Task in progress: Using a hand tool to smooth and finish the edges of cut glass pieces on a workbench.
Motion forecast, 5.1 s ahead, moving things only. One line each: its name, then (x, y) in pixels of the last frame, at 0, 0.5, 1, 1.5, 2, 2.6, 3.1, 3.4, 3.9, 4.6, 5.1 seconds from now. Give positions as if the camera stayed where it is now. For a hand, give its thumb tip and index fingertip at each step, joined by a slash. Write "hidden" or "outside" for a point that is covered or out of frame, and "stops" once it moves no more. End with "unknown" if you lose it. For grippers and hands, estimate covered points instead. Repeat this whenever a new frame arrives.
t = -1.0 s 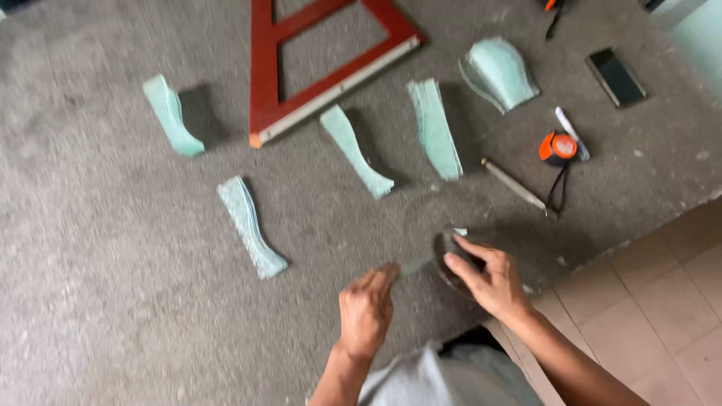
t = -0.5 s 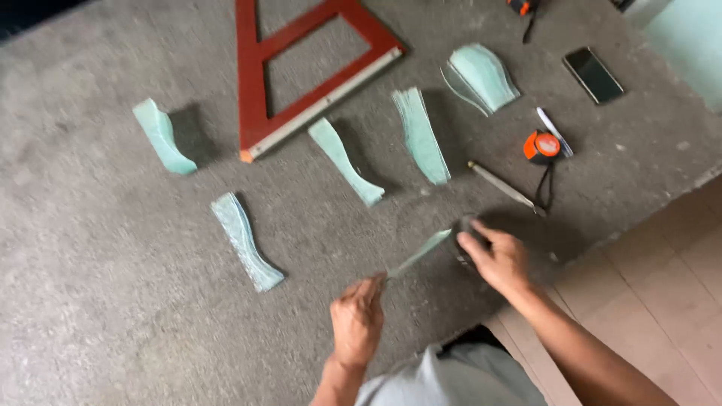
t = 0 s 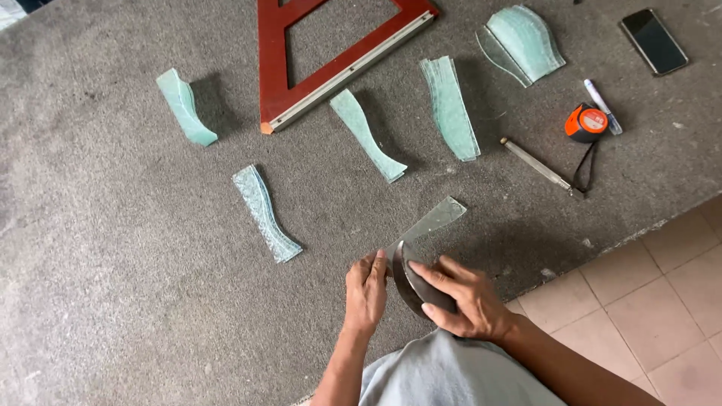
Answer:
clear curved glass strip: (415, 233) (418, 235) (415, 230) (413, 231) (420, 232) (419, 231) (418, 225) (431, 229) (429, 225) (421, 243) (355, 235)
dark round grinding disc: (421, 282) (419, 278) (439, 246) (472, 225) (412, 276) (509, 231) (459, 257) (419, 257) (430, 245) (449, 226) (504, 247)
left hand: (381, 253)/(390, 275) (383, 257)/(388, 279) (377, 261)/(381, 284) (373, 266)/(379, 282) (375, 264)/(388, 275) (382, 260)/(378, 244) (388, 252)/(392, 248) (402, 267)/(402, 265) (395, 275)/(397, 272) (390, 265)/(392, 267) (332, 234)/(338, 240)
right hand: (428, 304)/(415, 260) (425, 285)/(417, 248) (443, 259)/(447, 225) (461, 248)/(471, 219) (414, 285)/(403, 261) (515, 230)/(519, 203) (467, 266)/(459, 232) (419, 268)/(413, 235) (429, 261)/(421, 229) (452, 235)/(452, 206) (513, 236)/(506, 214)

